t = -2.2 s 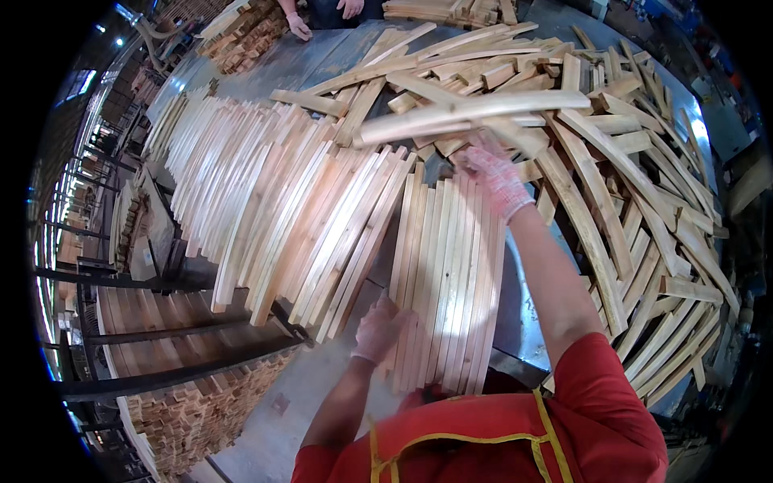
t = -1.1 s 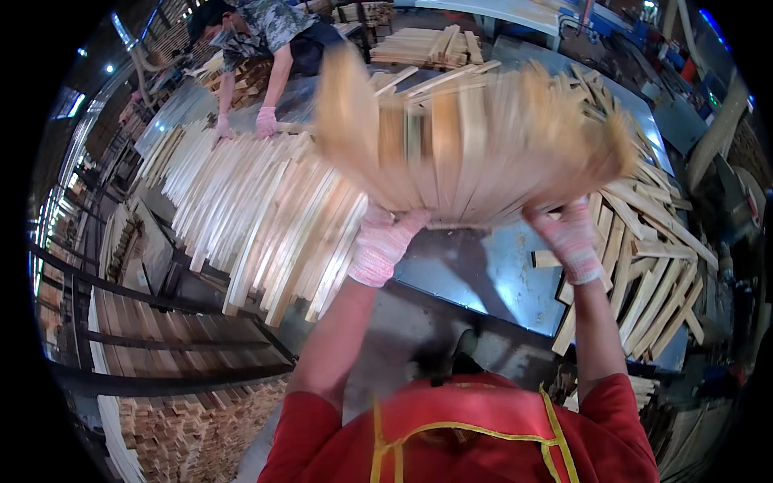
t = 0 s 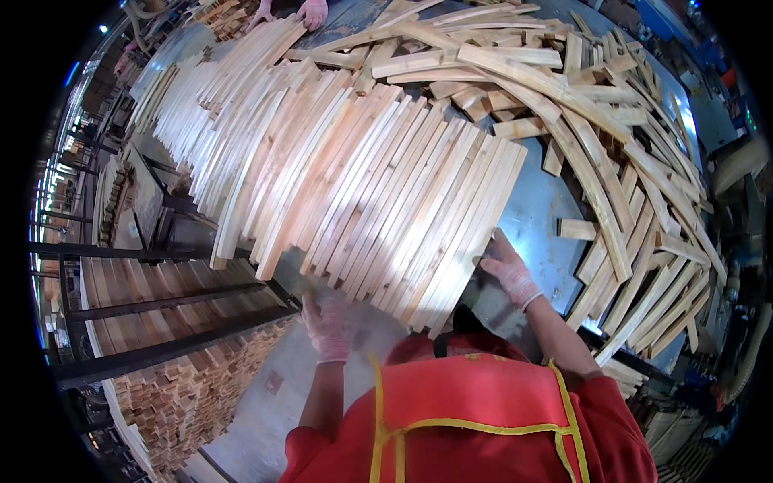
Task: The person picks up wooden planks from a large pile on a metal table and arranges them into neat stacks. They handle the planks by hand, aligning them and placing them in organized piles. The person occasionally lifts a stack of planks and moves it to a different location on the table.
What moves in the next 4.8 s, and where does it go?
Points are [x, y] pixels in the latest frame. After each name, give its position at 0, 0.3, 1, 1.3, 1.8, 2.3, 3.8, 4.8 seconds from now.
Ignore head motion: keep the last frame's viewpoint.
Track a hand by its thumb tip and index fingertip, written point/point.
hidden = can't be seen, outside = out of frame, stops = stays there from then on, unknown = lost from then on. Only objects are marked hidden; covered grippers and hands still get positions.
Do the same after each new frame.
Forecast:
bundle of pale curved planks: [444, 227] [436, 223] [435, 211] [437, 230] [420, 269] [311, 332] hidden hidden
left hand: [330, 293]/[311, 285] [321, 264]/[321, 264] [362, 255]/[345, 234] [385, 300]/[372, 266] [389, 341]/[364, 295] [338, 430]/[276, 401] [141, 453]/[124, 440] [248, 216]/[238, 211]
right hand: [485, 256]/[491, 232] [489, 254]/[493, 242] [490, 252]/[503, 232] [495, 292]/[507, 271] [487, 309]/[486, 297] [431, 363]/[424, 325] [210, 446]/[196, 426] [359, 320]/[373, 293]

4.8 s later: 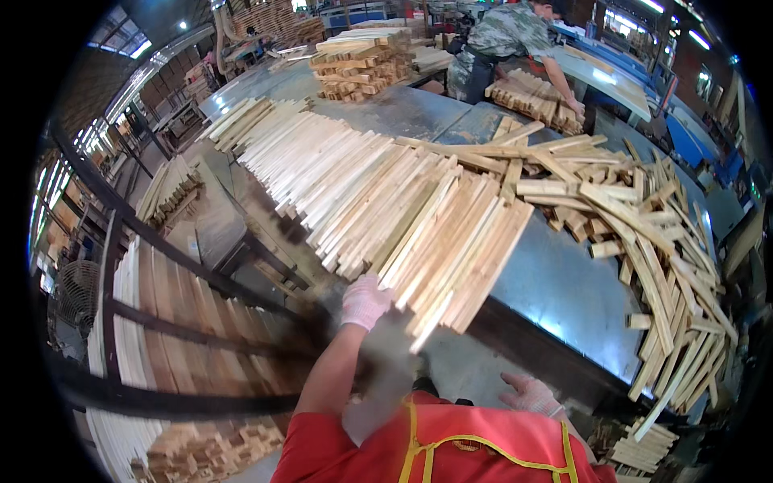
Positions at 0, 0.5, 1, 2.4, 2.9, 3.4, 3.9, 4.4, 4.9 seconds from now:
bundle of tan wooden planks: [453, 248] [440, 242] [444, 250] [479, 132] [623, 336] hidden hidden outside outside
left hand: [387, 289]/[370, 281] [346, 234]/[334, 216] [362, 285]/[371, 290] [440, 198]/[436, 181] [523, 327]/[520, 263] outside outside outside outside
right hand: [500, 397]/[506, 375] [476, 291]/[497, 283] [458, 279]/[488, 277] [500, 216]/[532, 191] [546, 394]/[593, 381] outside outside outside outside

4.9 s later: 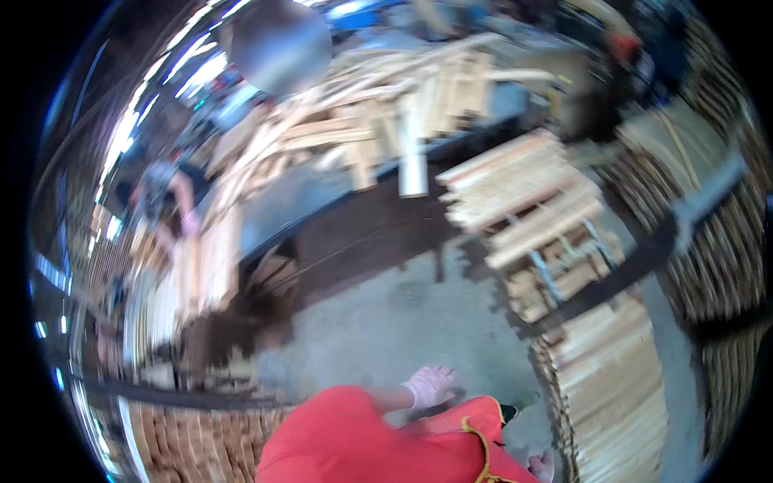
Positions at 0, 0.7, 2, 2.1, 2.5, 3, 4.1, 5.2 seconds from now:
bundle of knotty wooden planks: hidden [217, 263] [226, 247] [220, 245] [182, 276] [175, 288] [182, 278] hidden
curved wooden plank: hidden hidden hidden hidden hidden [200, 219] [197, 227] [227, 205]
wide curved wooden plank: hidden hidden hidden hidden hidden [201, 222] [210, 195] hidden
left hand: [452, 396]/[457, 372] [314, 363]/[313, 353] [224, 275]/[224, 282] [219, 274]/[216, 279] [176, 302]/[172, 296] [171, 300]/[164, 302] [208, 281]/[209, 283] [228, 244]/[221, 235]
right hand: [531, 454]/[542, 448] [453, 350]/[467, 337] [254, 237]/[263, 237] [251, 238]/[259, 239] [202, 276]/[206, 279] [187, 263]/[191, 255] [226, 204]/[232, 198] [306, 171]/[306, 164]

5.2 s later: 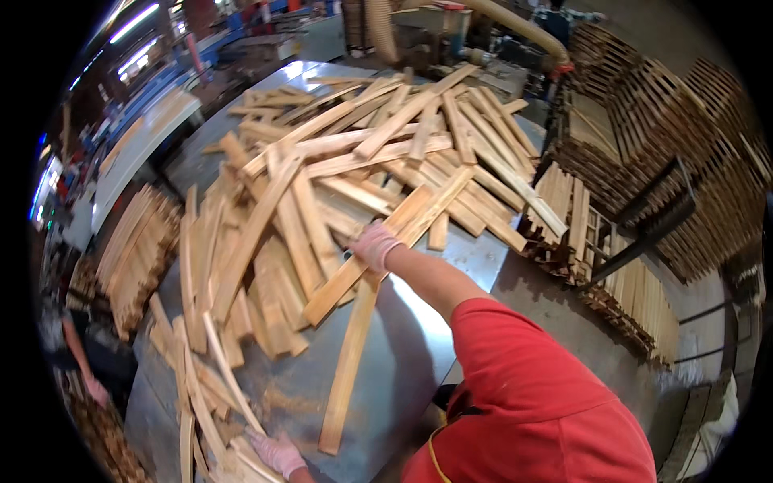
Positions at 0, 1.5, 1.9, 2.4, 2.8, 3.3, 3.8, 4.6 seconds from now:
yellowish wooden plank: [356, 338] [375, 262] [358, 320] [348, 356] [309, 468] [314, 477] hidden hidden
yellowish curved wooden plank: [432, 211] [432, 211] [432, 211] [391, 303] [314, 474] [326, 470] hidden hidden
broad wooden plank: hidden hidden hidden hidden [332, 193] [332, 193] [313, 189] [363, 388]
left hand: [279, 435]/[248, 430] outside [384, 398]/[341, 389] [398, 429]/[371, 426] outside [308, 473]/[288, 479] [379, 388]/[347, 379] [361, 479]/outside
right hand: [373, 260]/[362, 250] [342, 325]/[344, 302] [399, 316]/[389, 296] [409, 338]/[401, 312] outside/[360, 467] [362, 398]/[348, 381] [366, 229]/[365, 202] [384, 361]/[361, 335]

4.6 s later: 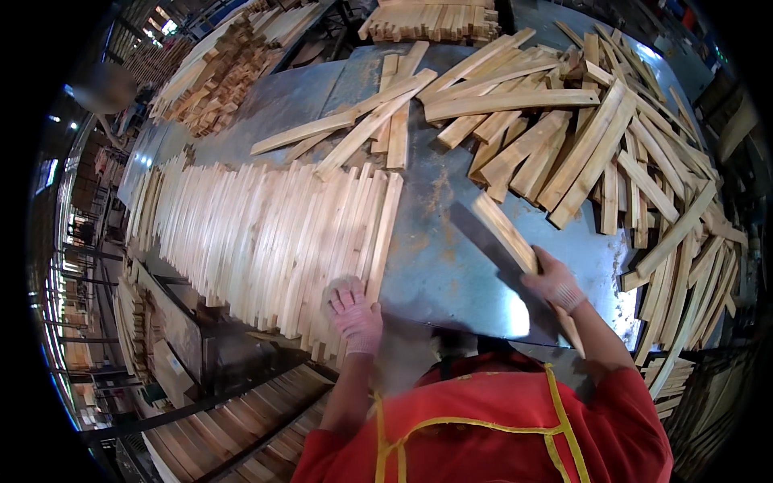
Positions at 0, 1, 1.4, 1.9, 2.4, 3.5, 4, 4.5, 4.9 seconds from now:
wooden plank with dark knot: [511, 103] [507, 112] [458, 203] hidden hidden hidden hidden hidden hidden
long wooden plank: hidden [660, 238] [660, 238] [660, 238] [660, 238] [545, 238] [394, 253] hidden hidden
curved wooden plank: hidden hidden hidden hidden hidden [596, 267] [410, 249] hidden hidden
pair of curved wooden planks: hidden hidden hidden hidden hidden hidden hidden [648, 279] [646, 221]
left hand: [377, 303]/[358, 277] [384, 297]/[369, 274] [369, 285]/[358, 264] [351, 301]/[333, 271] [502, 261]/[503, 221] [494, 346]/[499, 325] [406, 336]/[378, 306] [507, 299]/[501, 260] [589, 303]/[583, 270]
right hand: [522, 278]/[531, 247] [517, 121]/[512, 109] [480, 236]/[476, 190] [681, 219]/[701, 123] unknown

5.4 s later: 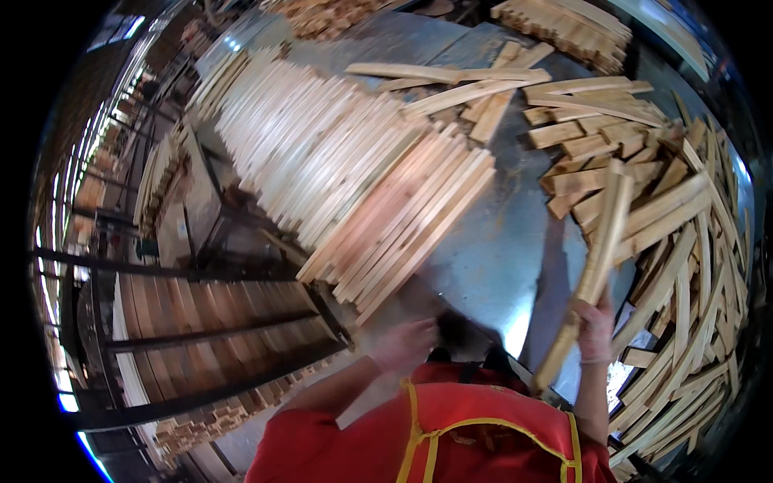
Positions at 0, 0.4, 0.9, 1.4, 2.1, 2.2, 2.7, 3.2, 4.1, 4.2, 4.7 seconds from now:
pair of curved wooden planks: [592, 278] [441, 254] [445, 252] hidden hidden hidden hidden hidden hidden hidden hidden
pale wooden plank: hidden hidden [417, 235] [445, 193] hidden hidden hidden hidden hidden hidden hidden
pair of wooden planks: hidden hidden hidden hidden hidden [673, 342] [675, 309] [544, 280] [443, 225] [450, 225] [450, 225]
brown wooden plank: hidden hidden hidden hidden hidden hidden [597, 171] [597, 171] [597, 171] [597, 171] [561, 205]
left hand: [435, 346]/[434, 325] [359, 303]/[366, 306] [355, 307]/[363, 309] [350, 255]/[340, 223] [367, 233]/[365, 190] [358, 228]/[357, 184] [443, 288]/[451, 245] [513, 316]/[506, 283] [357, 259]/[355, 230] [338, 252]/[333, 221] [421, 259]/[410, 221]
right hand: [582, 302]/[597, 270] [447, 256]/[451, 253] [454, 256]/[460, 243] [415, 221]/[443, 190] [417, 249]/[454, 233] [456, 258]/[483, 237] [641, 338]/[668, 331] [517, 291]/[524, 273] [467, 237]/[478, 220] [535, 217]/[548, 192] [553, 252]/[567, 236]

